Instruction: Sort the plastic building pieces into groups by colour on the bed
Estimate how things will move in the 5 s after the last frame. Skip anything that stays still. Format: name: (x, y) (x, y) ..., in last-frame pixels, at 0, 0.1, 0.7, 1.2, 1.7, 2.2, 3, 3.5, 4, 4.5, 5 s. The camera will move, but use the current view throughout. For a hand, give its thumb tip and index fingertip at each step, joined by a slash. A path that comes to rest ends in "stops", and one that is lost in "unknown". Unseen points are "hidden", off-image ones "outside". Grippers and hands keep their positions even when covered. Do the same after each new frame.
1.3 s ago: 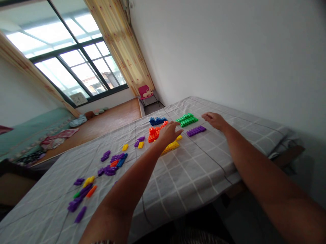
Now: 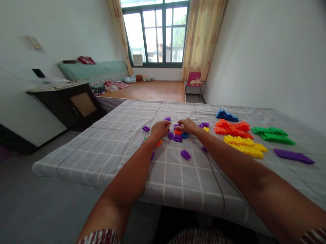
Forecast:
purple building piece: (178, 127) (176, 127) (209, 116) (197, 122) (191, 131) (190, 129) (299, 137) (313, 160) (311, 162) hidden hidden
purple building piece: hidden hidden hidden hidden hidden hidden (212, 129) (295, 159) (295, 160) (296, 162) (298, 164)
left hand: (169, 126)/(171, 124) (161, 121)/(164, 119) (150, 128)/(151, 125) (151, 128)/(150, 129) (149, 130)/(150, 130) (149, 138)/(145, 139) (212, 136)/(214, 128) (296, 166)/(293, 157) (297, 167)/(294, 158) (196, 120)/(195, 119) (171, 131)/(172, 130)
right hand: (176, 128)/(178, 125) (174, 130)/(175, 126) (207, 120)/(204, 117) (195, 123)/(195, 122) (193, 130)/(192, 130) (191, 134)/(187, 128) (300, 143)/(292, 135) (315, 170)/(304, 159) (322, 172)/(311, 161) (248, 139)/(241, 136) (195, 137)/(192, 131)

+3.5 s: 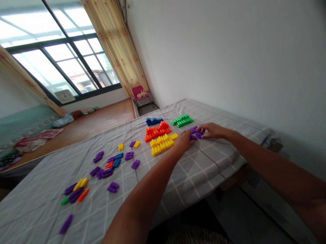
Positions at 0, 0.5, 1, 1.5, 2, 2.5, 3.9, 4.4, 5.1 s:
yellow building piece: (121, 146) (121, 146) (121, 146) (121, 146) (121, 146) (121, 149) (78, 176) (88, 175) (88, 175)
purple building piece: (98, 157) (98, 157) (98, 157) (98, 157) (98, 157) (98, 157) (98, 157) (102, 155) (124, 159)
left hand: (195, 141)/(192, 135) (195, 142)/(193, 135) (116, 149)/(118, 146) (101, 171)/(105, 168) (106, 167)/(111, 164) (116, 152)/(122, 147) (84, 176)/(81, 174) (105, 159)/(106, 154) (128, 163)/(133, 156)
right hand: (203, 138)/(198, 133) (205, 136)/(200, 132) (153, 145)/(151, 144) (131, 160)/(128, 155) (135, 157)/(128, 154) (141, 159)/(136, 158) (132, 170)/(129, 166) (132, 165)/(129, 163) (131, 158)/(129, 155)

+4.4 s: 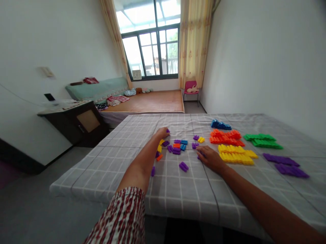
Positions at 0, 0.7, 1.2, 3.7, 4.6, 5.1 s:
purple building piece: (168, 131) (198, 146) (309, 161) hidden hidden hidden
purple building piece: (195, 145) (195, 145) (195, 145) (195, 145) (231, 145) (311, 162)
left hand: (168, 135)/(169, 131) (199, 151)/(203, 147) (269, 160)/(272, 157) (186, 142)/(188, 143) (175, 141)/(174, 141) (176, 142)/(175, 141)
right hand: (198, 154)/(195, 150) (205, 148)/(201, 145) (311, 162)/(307, 160) (303, 150)/(292, 142) (230, 149)/(227, 140) (301, 165)/(304, 160)

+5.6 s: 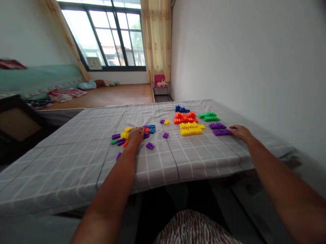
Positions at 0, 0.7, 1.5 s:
left hand: (143, 130)/(144, 131) (112, 154)/(114, 138) (119, 130)/(120, 128)
right hand: (229, 126)/(229, 125) (159, 150)/(155, 144) (133, 141)/(135, 137)

